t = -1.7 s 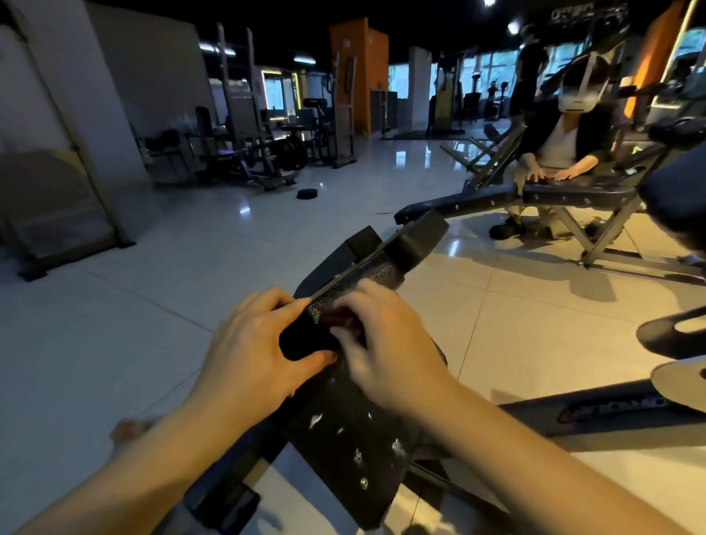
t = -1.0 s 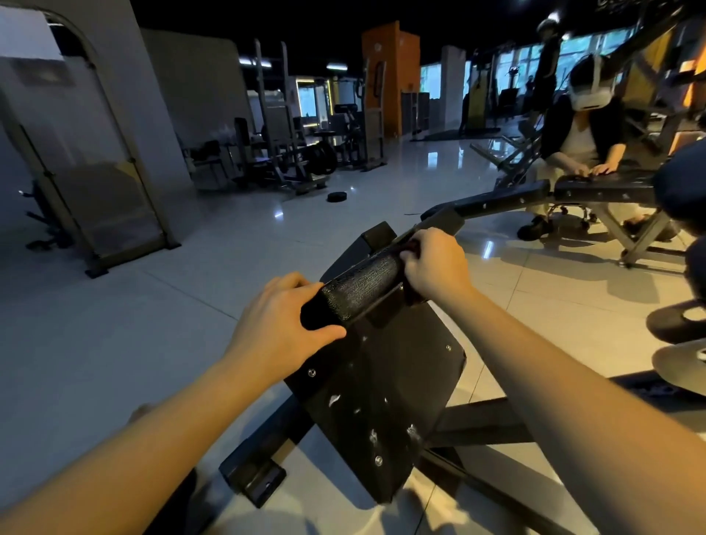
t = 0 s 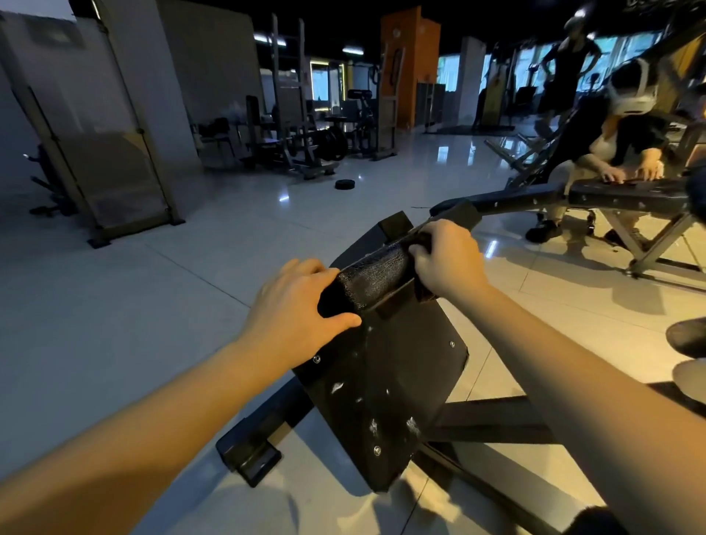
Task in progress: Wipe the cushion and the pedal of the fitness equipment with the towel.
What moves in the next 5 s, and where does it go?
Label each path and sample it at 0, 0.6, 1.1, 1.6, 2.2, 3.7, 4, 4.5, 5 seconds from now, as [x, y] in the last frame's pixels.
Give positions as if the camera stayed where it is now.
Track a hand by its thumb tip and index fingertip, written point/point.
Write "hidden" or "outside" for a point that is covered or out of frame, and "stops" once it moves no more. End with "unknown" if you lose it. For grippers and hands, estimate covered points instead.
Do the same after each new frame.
small reddish-brown towel: [419, 270] [385, 282] [370, 286] [396, 276] [412, 250] [437, 218] [409, 233] [456, 231] [388, 271]
left hand: [364, 309]/[344, 262] [362, 312]/[344, 266] [363, 313]/[347, 273] [367, 314]/[344, 266] [368, 313]/[344, 265] [362, 313]/[344, 261] [362, 313]/[346, 264] [353, 312]/[338, 260] [338, 313]/[335, 269]
right hand: [415, 244]/[417, 238] [376, 280]/[376, 269] [361, 283]/[362, 277] [386, 271]/[387, 261] [401, 248]/[403, 239] [428, 208]/[441, 200] [396, 239]/[403, 227] [463, 210]/[474, 199] [390, 248]/[395, 235]

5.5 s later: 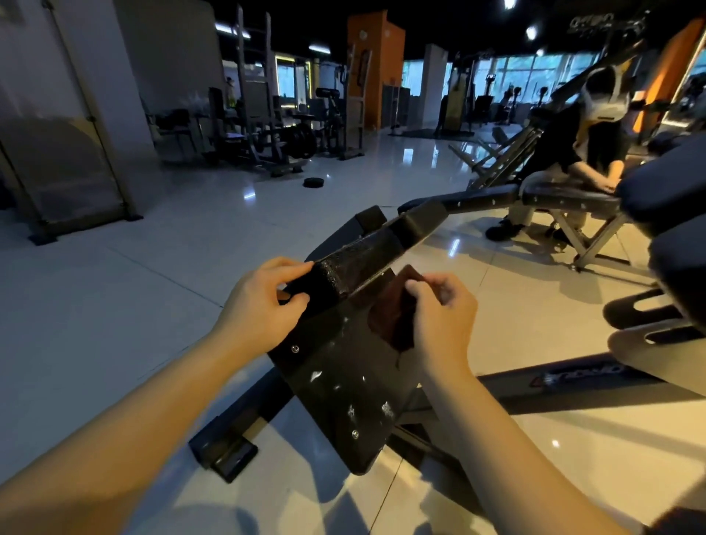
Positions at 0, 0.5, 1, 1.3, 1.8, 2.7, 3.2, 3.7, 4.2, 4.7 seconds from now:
small reddish-brown towel: [395, 309] [365, 296] [340, 335] [346, 326] [329, 335] [332, 330] [362, 306] [377, 291] [379, 289] [375, 294]
left hand: [304, 289]/[313, 256] [289, 298]/[312, 259] [338, 297]/[319, 258] [335, 297]/[322, 257] [337, 298]/[324, 257] [341, 299]/[328, 255] [340, 302]/[330, 258] [338, 301]/[328, 256] [336, 299]/[325, 256] [337, 298]/[323, 254]
right hand: [413, 279]/[412, 277] [386, 280]/[393, 277] [355, 321]/[357, 315] [360, 304]/[368, 295] [344, 309]/[351, 304] [343, 307]/[347, 301] [373, 287]/[380, 282] [389, 277]/[396, 274] stops

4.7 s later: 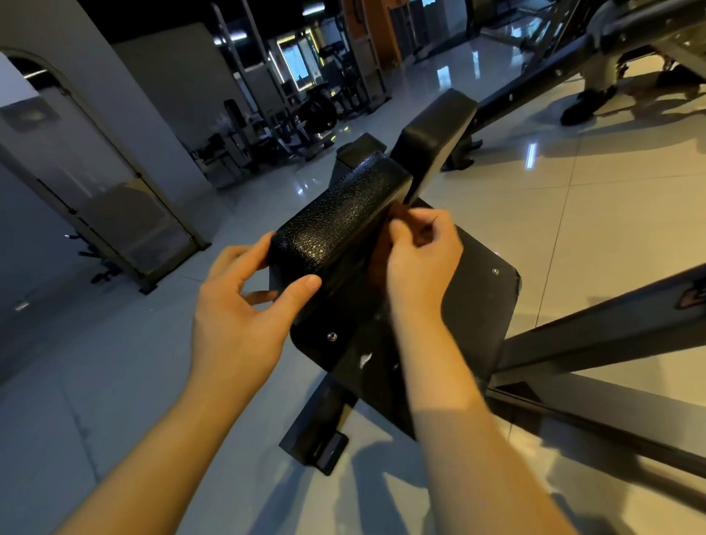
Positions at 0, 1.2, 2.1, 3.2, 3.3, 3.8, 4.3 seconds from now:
small reddish-brown towel: [383, 249] [309, 350] [340, 327] [391, 234] [378, 266] [361, 292] [315, 343]
right hand: [393, 227]/[399, 219] [328, 313]/[330, 306] [346, 295]/[345, 290] [408, 211]/[415, 207] [386, 239]/[391, 234] [370, 262]/[373, 258] [335, 308]/[336, 302]

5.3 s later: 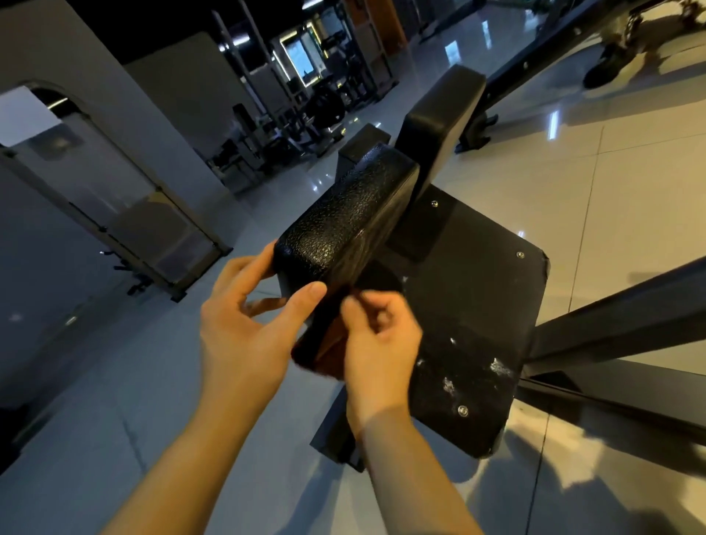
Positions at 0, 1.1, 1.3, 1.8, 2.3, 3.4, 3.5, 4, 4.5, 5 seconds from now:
small reddish-brown towel: [329, 347] [371, 274] [344, 339] [365, 310] [390, 258] [414, 227] [404, 240] [389, 341] [423, 351] [436, 347]
left hand: [315, 282]/[284, 234] [312, 285]/[278, 237] [313, 286]/[279, 237] [312, 285]/[281, 237] [313, 286]/[282, 238] [313, 285]/[282, 237] [314, 284]/[282, 237] [292, 295]/[269, 260] [383, 328]/[374, 315] [433, 360]/[421, 356]
right hand: [346, 301]/[350, 295] [393, 246]/[397, 243] [355, 293]/[357, 293] [372, 267]/[374, 266] [406, 230]/[408, 225] [416, 221]/[426, 218] [411, 233]/[419, 230] [397, 304]/[405, 296] [420, 306]/[417, 310] [463, 291]/[459, 295]

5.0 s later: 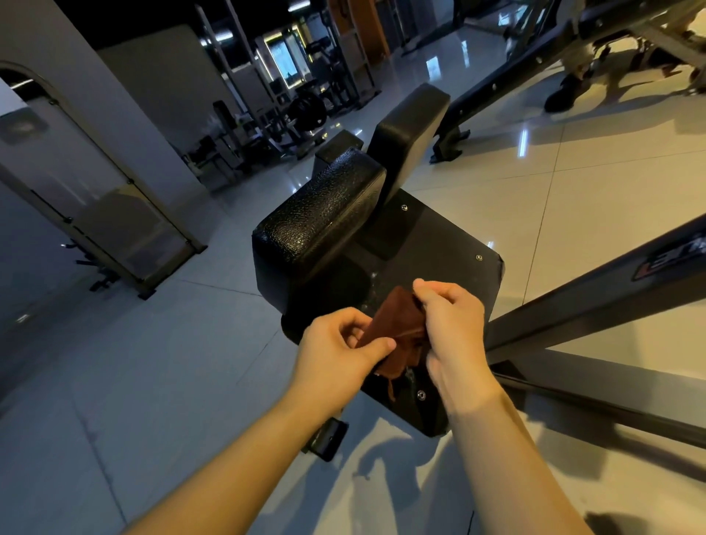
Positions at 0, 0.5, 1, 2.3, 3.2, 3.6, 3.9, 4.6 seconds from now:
small reddish-brown towel: [396, 330] [391, 286] [329, 280] [352, 263] [362, 245] [362, 283] [333, 295] [350, 320]
left hand: [392, 339]/[382, 335] [379, 319]/[367, 293] [281, 272]/[263, 233] [247, 279]/[256, 226] [299, 275]/[258, 220] [297, 275]/[256, 223] [295, 277]/[255, 223] [278, 290]/[263, 259]
right hand: [421, 281]/[418, 285] [412, 260]/[408, 281] [343, 267]/[339, 261] [363, 235]/[367, 224] [365, 234]/[375, 219] [368, 274]/[376, 268] [344, 282]/[344, 274] [343, 297]/[343, 286]

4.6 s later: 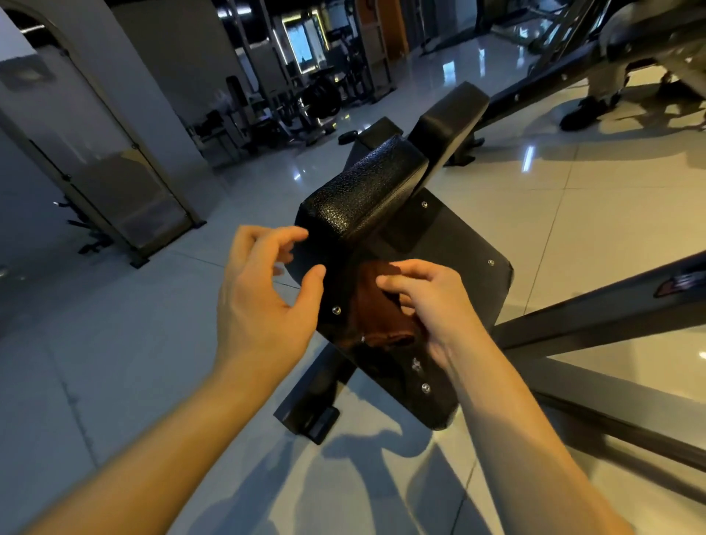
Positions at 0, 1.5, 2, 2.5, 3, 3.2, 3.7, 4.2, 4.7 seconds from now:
small reddish-brown towel: [381, 306] [384, 389] [403, 331] [416, 354] [431, 339] [455, 369] [456, 342] [430, 310] [398, 265]
left hand: [321, 266]/[310, 233] [372, 349]/[372, 346] [334, 355]/[338, 321] [333, 353]/[330, 322] [333, 349]/[327, 320] [335, 349]/[328, 320] stops
right hand: [376, 281]/[377, 271] [395, 372]/[400, 385] [398, 349]/[403, 334] [403, 381]/[412, 361] [420, 370]/[427, 344] [421, 359]/[445, 350] [438, 357]/[452, 344] [433, 315]/[443, 308] [406, 272]/[411, 264]

